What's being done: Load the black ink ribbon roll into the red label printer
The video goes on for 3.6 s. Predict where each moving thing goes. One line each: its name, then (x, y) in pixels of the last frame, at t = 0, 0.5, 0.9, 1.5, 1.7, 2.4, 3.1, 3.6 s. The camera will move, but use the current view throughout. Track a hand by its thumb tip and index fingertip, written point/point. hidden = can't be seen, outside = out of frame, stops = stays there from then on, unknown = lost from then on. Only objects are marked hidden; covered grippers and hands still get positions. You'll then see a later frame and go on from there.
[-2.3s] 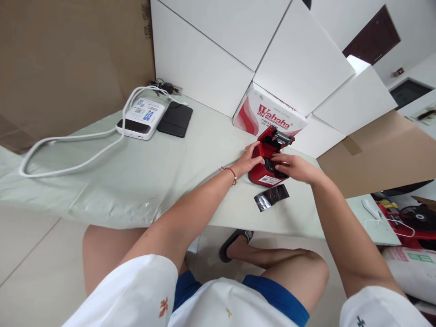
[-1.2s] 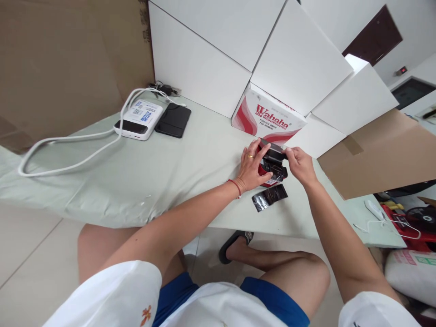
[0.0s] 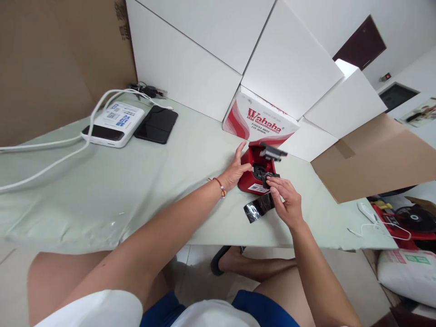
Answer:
red label printer with black lid: (259, 171) (259, 168) (258, 168) (258, 168) (258, 168) (258, 168) (258, 168) (261, 162)
black ribbon roll with short crinkled tail: (262, 174) (263, 170) (285, 170) (289, 216) stops
black ribbon roll with long glossy tail: (260, 208) (260, 208) (260, 208) (264, 205) (265, 216) (266, 175) (270, 180) (270, 183)
left hand: (252, 168)/(246, 142) (252, 166)/(246, 144) (241, 161)/(245, 154) (242, 168)/(242, 170) (241, 168)/(243, 170) (241, 169)/(243, 170) (263, 187)/(271, 180) (264, 186)/(268, 183)
right hand: (272, 189)/(263, 185) (262, 168)/(255, 165) (294, 168)/(292, 162) (279, 195)/(280, 197) (276, 204)/(275, 201) (266, 166)/(262, 164) (266, 168)/(258, 169) (275, 141)/(271, 148)

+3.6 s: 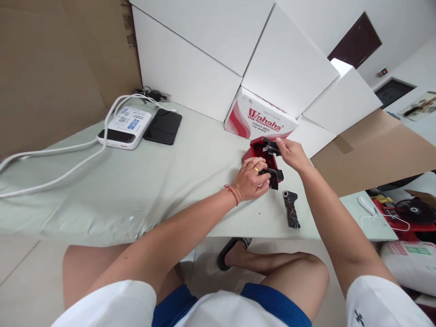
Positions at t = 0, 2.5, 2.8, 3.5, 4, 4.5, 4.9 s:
black ribbon roll with short crinkled tail: (291, 207) (291, 207) (291, 207) (288, 202) (274, 168) (259, 167) (272, 164)
black ribbon roll with long glossy tail: (272, 177) (274, 167) (282, 205) (277, 216) stops
right hand: (275, 138)/(271, 146) (286, 160)/(279, 154) (289, 197)/(283, 194) (290, 195)/(285, 191) (275, 160)/(267, 157) (262, 166)/(259, 165) (272, 155)/(265, 155)

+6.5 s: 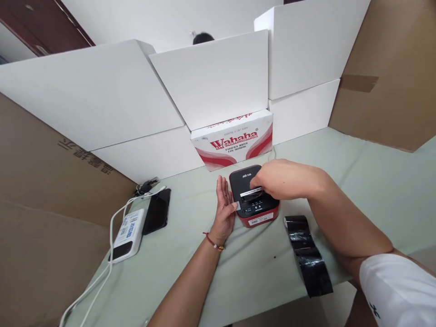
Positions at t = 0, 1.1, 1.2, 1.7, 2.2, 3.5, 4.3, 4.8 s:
black ribbon roll with short crinkled tail: hidden (249, 190) (255, 181) (304, 202) (306, 234) stops
black ribbon roll with long glossy tail: (306, 253) (306, 253) (306, 253) (306, 253) (306, 248) (258, 201) (257, 209) (257, 209)
left hand: (238, 202)/(221, 177) (238, 201)/(232, 179) (239, 201)/(232, 178) (238, 201)/(231, 177) (237, 200)/(232, 178) (237, 200)/(229, 177) (229, 198)/(233, 182) (237, 202)/(238, 189)
right hand: (272, 186)/(265, 195) (258, 187)/(253, 184) (264, 176)/(258, 174) (299, 189)/(296, 188) (304, 228)/(296, 227) (256, 194)/(254, 191) (259, 185)/(253, 189) (265, 195)/(254, 192)

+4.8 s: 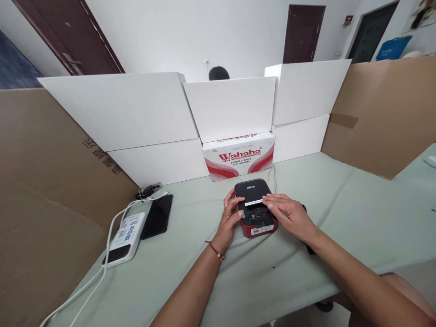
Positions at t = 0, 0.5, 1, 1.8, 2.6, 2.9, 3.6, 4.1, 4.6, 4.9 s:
black ribbon roll with short crinkled tail: (309, 247) (309, 247) (309, 247) (304, 227) (259, 207) (256, 205) (255, 207) stops
black ribbon roll with long glossy tail: (260, 217) (260, 217) (260, 210) (297, 266) stops
left hand: (242, 210)/(243, 198) (243, 213)/(227, 184) (243, 211)/(238, 187) (244, 209)/(237, 187) (244, 209)/(237, 187) (244, 210)/(238, 187) (243, 207)/(238, 190) (261, 225)/(269, 225) (265, 230)/(271, 230) (241, 213)/(245, 196)
right hand: (268, 205)/(259, 201) (277, 212)/(268, 209) (258, 200)/(253, 197) (293, 221)/(288, 218) (262, 197)/(255, 192) (258, 201)/(258, 203) (260, 202)/(254, 202) (246, 167)/(241, 163) (259, 199)/(254, 200) (267, 204)/(256, 201)

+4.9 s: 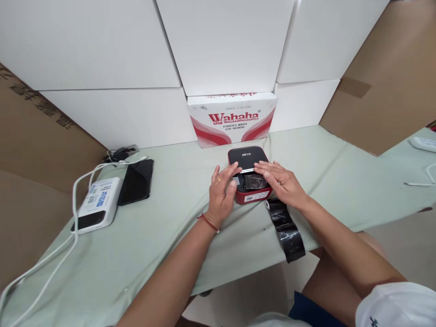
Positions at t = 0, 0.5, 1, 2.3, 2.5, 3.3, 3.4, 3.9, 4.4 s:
red label printer with black lid: (250, 174) (252, 171) (249, 169) (267, 166) stops
black ribbon roll with short crinkled tail: (253, 182) (253, 182) (253, 182) (259, 169) (233, 203) (244, 211) (246, 212) (254, 218) (254, 218)
black ribbon roll with long glossy tail: (285, 229) (285, 229) (285, 229) (294, 218) (297, 218) (298, 218) (297, 219) (260, 181) hidden
left hand: (235, 181)/(240, 164) (234, 176)/(223, 154) (234, 177)/(220, 152) (247, 161)/(242, 160) (226, 190)/(219, 184) (275, 205)/(276, 194) (273, 206)/(276, 194) (252, 172)/(243, 165) unknown
right hand: (264, 173)/(251, 169) (264, 174)/(251, 170) (268, 196)/(255, 191) (286, 204)/(283, 202) (287, 201)/(285, 201) (282, 205)/(275, 198) (281, 206)/(274, 199) (298, 176)/(292, 184) (298, 178)/(294, 188)

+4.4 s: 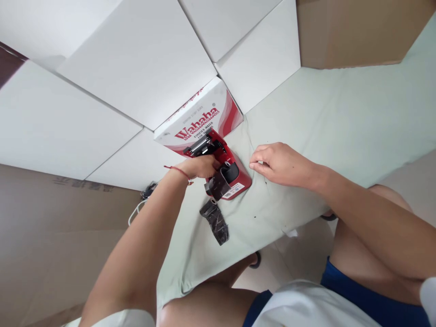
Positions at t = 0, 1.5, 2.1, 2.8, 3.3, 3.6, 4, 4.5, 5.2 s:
black ribbon roll with long glossy tail: hidden (219, 181) (218, 186) (218, 182) (218, 182) (218, 182) (219, 178) (210, 174) (193, 241)
right hand: (253, 164)/(256, 174) (240, 198)/(228, 200) (238, 199)/(232, 202) (242, 196)/(237, 201) (240, 191)/(223, 190) (242, 191)/(225, 191) (245, 182)/(230, 188) (249, 179)/(237, 186) (249, 176)/(237, 183)

